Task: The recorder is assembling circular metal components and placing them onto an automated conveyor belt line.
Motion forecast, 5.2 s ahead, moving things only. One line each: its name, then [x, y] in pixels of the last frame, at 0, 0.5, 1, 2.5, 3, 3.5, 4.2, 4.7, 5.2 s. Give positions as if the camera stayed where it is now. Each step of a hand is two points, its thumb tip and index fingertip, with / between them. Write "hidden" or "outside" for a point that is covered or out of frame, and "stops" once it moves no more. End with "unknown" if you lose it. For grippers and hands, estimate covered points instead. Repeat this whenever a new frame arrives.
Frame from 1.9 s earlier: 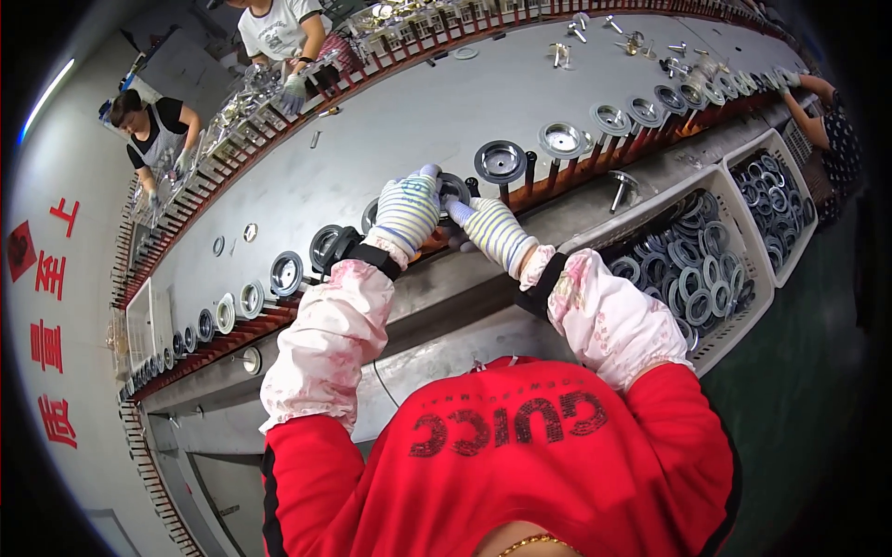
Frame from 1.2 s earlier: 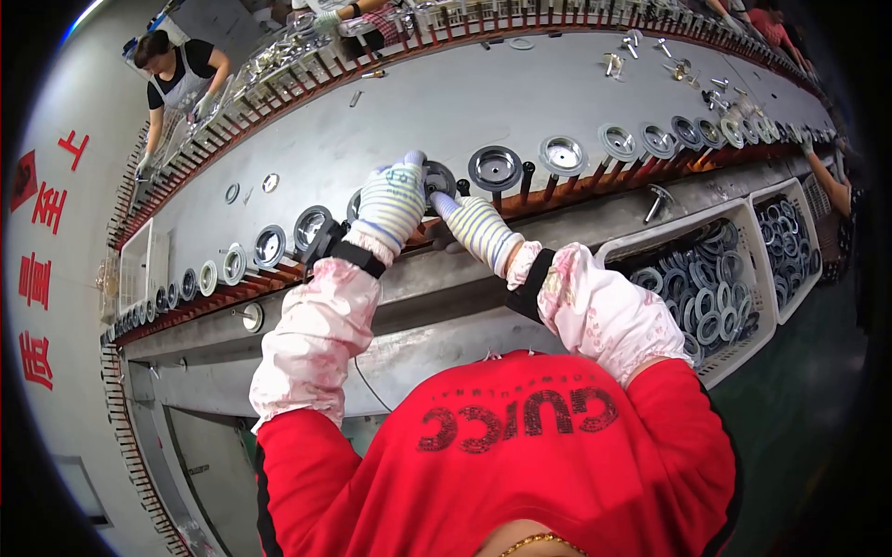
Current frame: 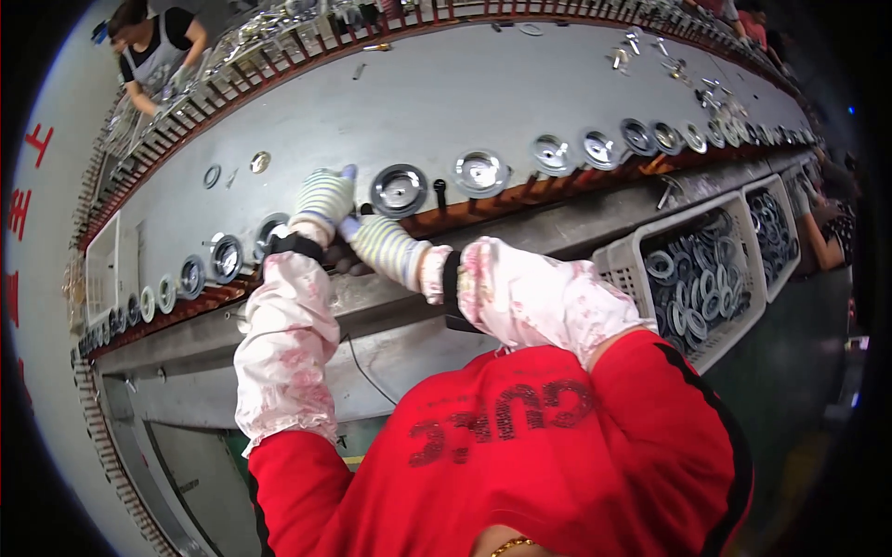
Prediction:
grey plastic ring: hidden hidden hidden [740, 198] [753, 203] [757, 195] [772, 180] [777, 174] [774, 187]
brass disc holder with red stem: hidden hidden hidden [742, 203] [754, 206] [762, 196] [772, 183] [777, 177] [774, 190]
left hand: [350, 170]/[335, 182] [325, 176]/[311, 188] [408, 159]/[400, 143] [625, 120]/[604, 129] [641, 98]/[611, 103] [599, 83]/[573, 94] [715, 147]/[721, 126] [731, 198]/[731, 180] [718, 275]/[706, 261]
right hand: [335, 213]/[330, 242] [534, 245]/[515, 252] [696, 213]/[685, 205] [752, 192]/[737, 190] [764, 201]/[752, 196] [766, 191]/[754, 187] [780, 179]/[770, 176] [788, 174]/[776, 171] [783, 181]/[770, 180]

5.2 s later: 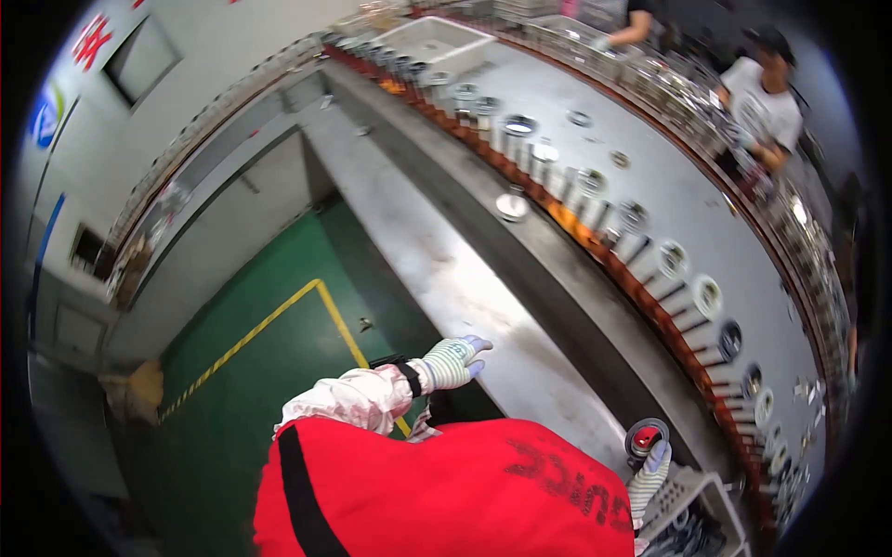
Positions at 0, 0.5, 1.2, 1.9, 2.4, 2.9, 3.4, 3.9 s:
grey plastic ring: [647, 439] [486, 285] [339, 155] [186, 168] [144, 153] [140, 159] [146, 165] hidden
brass disc holder with red stem: [644, 441] [486, 288] [329, 166] [193, 159] [158, 161] [170, 161] [166, 162] [162, 167]
left hand: [478, 366]/[486, 346] [376, 262]/[385, 246] [231, 208]/[236, 205] [182, 163]/[185, 157] [148, 148]/[148, 149] [144, 161]/[144, 155] [148, 165]/[151, 161] [145, 181]/[145, 176]
right hand: [662, 441]/[654, 434] [496, 260]/[493, 268] [344, 140]/[333, 154] [190, 152]/[187, 180] [164, 148]/[153, 166] [175, 148]/[172, 164] [172, 149]/[170, 164] [167, 154]/[167, 169]

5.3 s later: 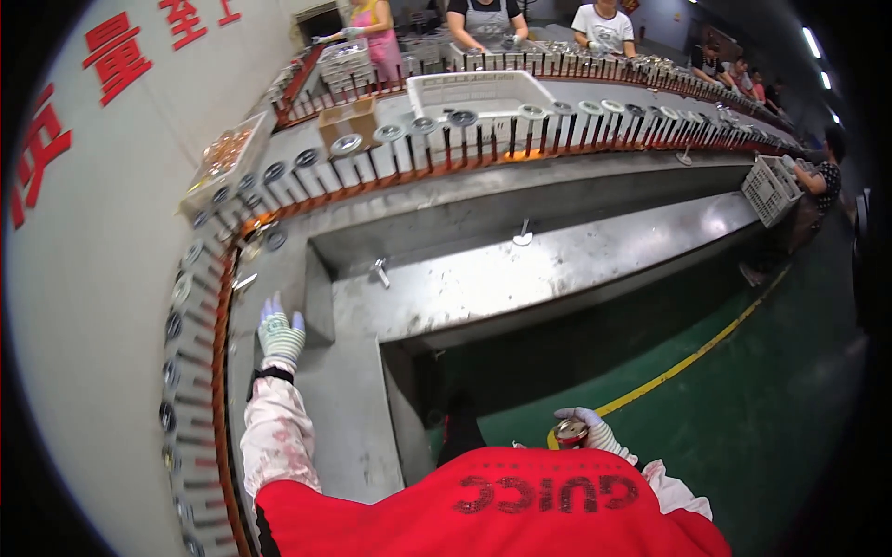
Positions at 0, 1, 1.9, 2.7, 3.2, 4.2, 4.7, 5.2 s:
brass disc holder with red stem: [570, 433] [555, 222] [570, 257] [575, 256] hidden hidden hidden hidden
small black peg cap: hidden [486, 73] [486, 73] [468, 81] hidden hidden hidden [254, 157]
left hand: [297, 317]/[275, 293] [411, 59]/[406, 55] [452, 37]/[449, 35] [465, 85]/[465, 83] [233, 114]/[231, 123] [257, 142]/[248, 157] [191, 158]/[197, 173] [270, 164]/[269, 163]
right hand: [576, 408]/[560, 411] [558, 205]/[544, 221] [569, 246]/[569, 258] [573, 245]/[568, 256] unknown

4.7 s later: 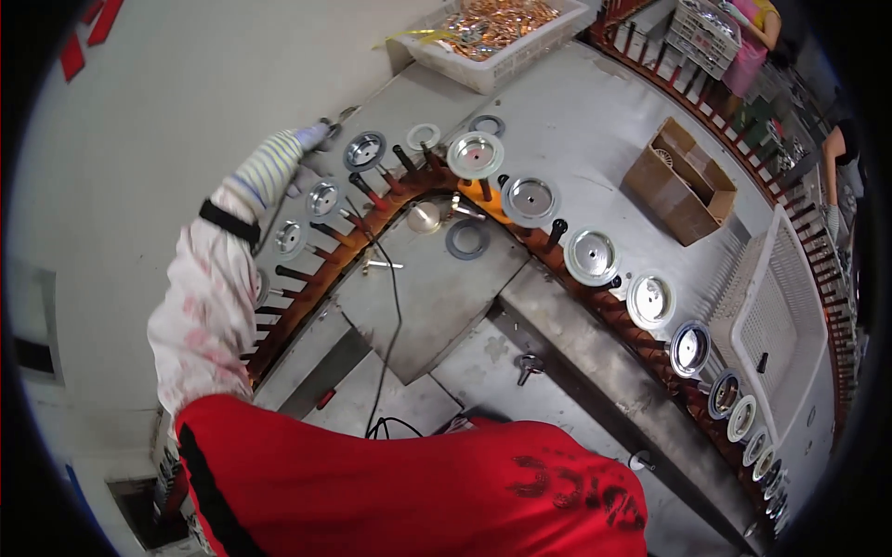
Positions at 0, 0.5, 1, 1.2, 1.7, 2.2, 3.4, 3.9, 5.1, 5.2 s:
brass disc holder with red stem: hidden hidden hidden hidden [638, 414] [639, 411] [661, 449] [680, 443] stops
small black peg cap: hidden [410, 291] [333, 195] [335, 213] [325, 224] hidden hidden hidden hidden hidden
grey plastic ring: [467, 240] [467, 240] [467, 240] [467, 240] [459, 240] [479, 264] [737, 556] hidden hidden hidden
left hand: [323, 126]/[328, 154] [432, 311]/[435, 289] [342, 194]/[334, 193] [342, 213]/[335, 215] [481, 276]/[478, 246] [481, 284]/[487, 263] [742, 513]/[746, 505] unknown
right hand: [619, 457]/[610, 458] [634, 441]/[624, 442] [619, 438]/[610, 439] [612, 447]/[602, 447] [626, 421]/[644, 399] [629, 413]/[688, 397] [739, 546]/[732, 521] unknown

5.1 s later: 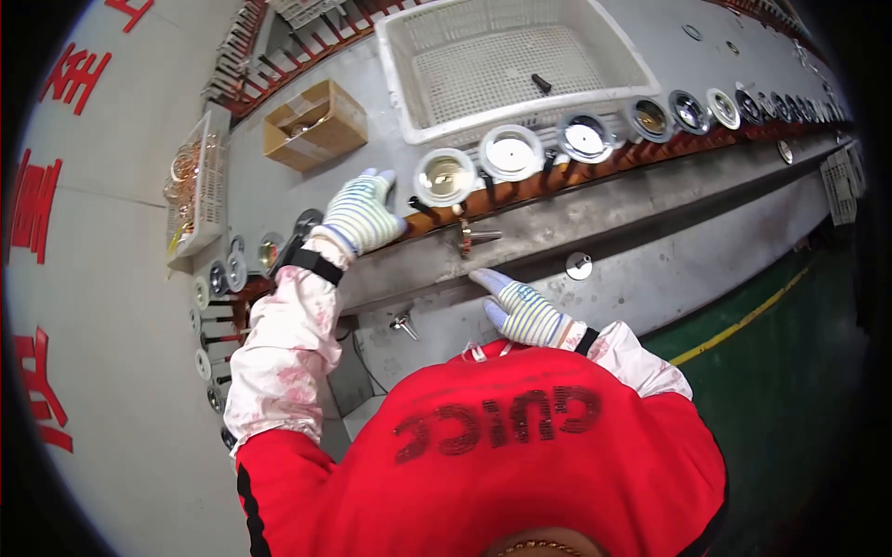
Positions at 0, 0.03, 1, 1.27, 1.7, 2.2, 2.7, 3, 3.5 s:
left hand: [401, 217]/[391, 176] [399, 218]/[390, 176] [583, 178]/[555, 129] [587, 150]/[564, 123] [576, 156]/[564, 132] [569, 148]/[548, 109] [740, 137]/[723, 112] [720, 168]/[708, 151] [623, 259]/[612, 259]
right hand: [491, 305]/[477, 273] [495, 307]/[480, 276] [710, 332]/[703, 309] [767, 362]/[764, 353] [840, 263]/[838, 256] [796, 375]/[797, 373] [811, 153]/[807, 142] [755, 154]/[745, 150] [733, 207]/[724, 204]

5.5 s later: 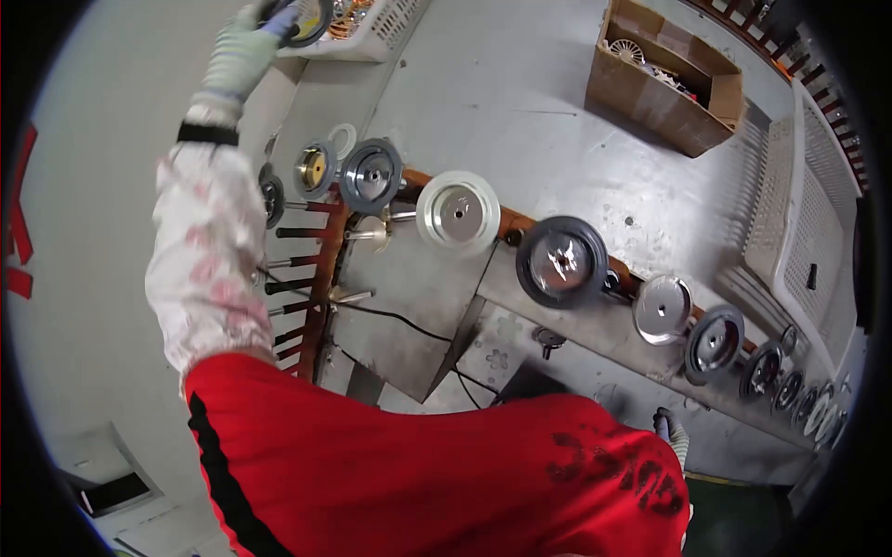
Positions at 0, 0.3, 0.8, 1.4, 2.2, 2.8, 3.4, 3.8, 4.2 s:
blue-grey plastic ring: [301, 17] [370, 132] [496, 136] [284, 202] stops
left hand: [288, 16]/[288, 7] [315, 152]/[343, 131] [521, 227]/[498, 205] [446, 208]/[462, 163] [345, 163]/[351, 134] [300, 186]/[292, 149] [276, 232]/[259, 206] [303, 285]/[251, 263] [264, 373]/[259, 366]
right hand: [662, 421]/[658, 415] [651, 418]/[650, 408] [636, 433]/[634, 422] [630, 427]/[627, 416] [629, 418]/[627, 408] [628, 408]/[626, 397] [632, 402]/[631, 392] [639, 404]/[638, 395] [641, 404]/[638, 396]

